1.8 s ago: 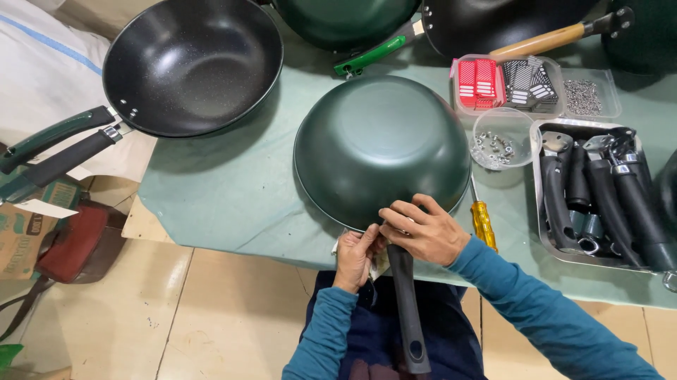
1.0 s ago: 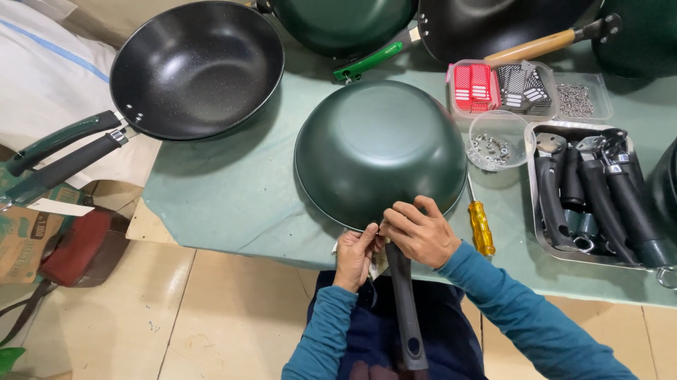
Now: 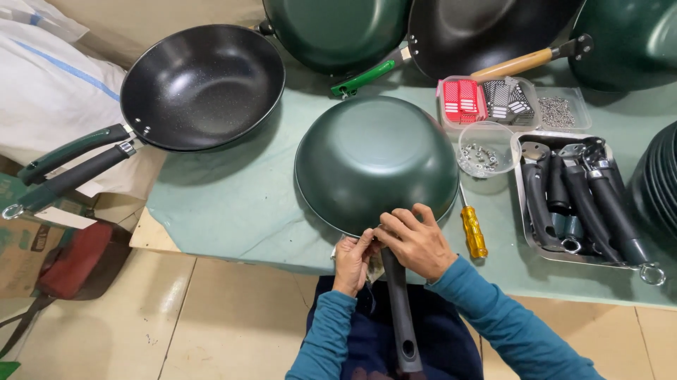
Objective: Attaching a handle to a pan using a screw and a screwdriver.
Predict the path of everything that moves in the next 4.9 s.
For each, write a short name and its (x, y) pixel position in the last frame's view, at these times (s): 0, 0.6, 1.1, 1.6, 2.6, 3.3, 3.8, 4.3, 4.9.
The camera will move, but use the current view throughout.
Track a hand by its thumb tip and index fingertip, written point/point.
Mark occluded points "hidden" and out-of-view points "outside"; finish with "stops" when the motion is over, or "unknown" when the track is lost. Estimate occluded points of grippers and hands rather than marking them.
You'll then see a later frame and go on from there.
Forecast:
green wok with dark handle: (377, 169) (376, 169) (375, 169) (375, 169) (379, 176) (370, 184) (351, 194) (355, 194) (384, 196)
green and white checked cloth: (373, 267) (373, 267) (373, 267) (373, 267) hidden hidden hidden hidden (480, 219)
left hand: (372, 230)/(377, 238) (372, 230)/(374, 240) (371, 230)/(373, 240) (370, 230)/(372, 240) (340, 244)/(310, 233) (340, 259)/(304, 228) (284, 239)/(282, 227) (278, 229)/(271, 220) (297, 213)/(294, 203)
right hand: (376, 229)/(382, 235) (376, 228)/(384, 232) (377, 231)/(383, 235) (417, 230)/(420, 229) (419, 227)/(415, 221) (390, 242)/(389, 249) (348, 268)/(344, 263) (382, 225)/(385, 214) (451, 224)/(445, 212)

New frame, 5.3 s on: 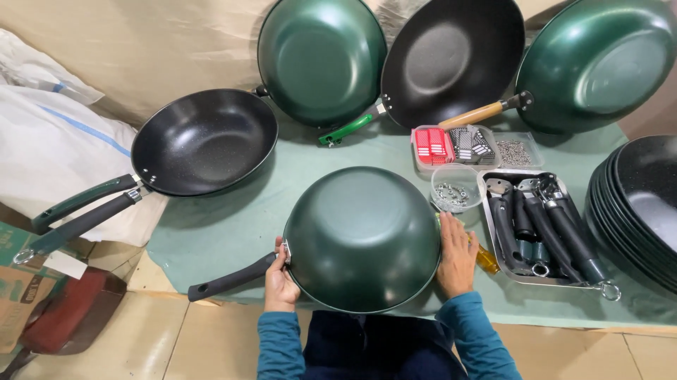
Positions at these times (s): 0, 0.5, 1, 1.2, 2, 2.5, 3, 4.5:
green wok with dark handle: (362, 240) (356, 248) (349, 262) (349, 274) (366, 283) (368, 228) (361, 219) (368, 242)
green and white checked cloth: (439, 220) (452, 251) stops
left hand: (283, 249)/(280, 238) (274, 249)/(273, 239) (265, 254)/(266, 243) (263, 259)/(268, 252) (249, 266)/(272, 252) (243, 240)/(263, 247) (240, 227)/(258, 228) (267, 220)/(271, 225)
right hand: (449, 249)/(443, 215) (422, 259)/(439, 230) (421, 271)/(427, 243) (430, 276)/(433, 255) (481, 281)/(462, 257) (482, 243)/(467, 218) (455, 198)/(456, 182) (423, 194)/(431, 187)

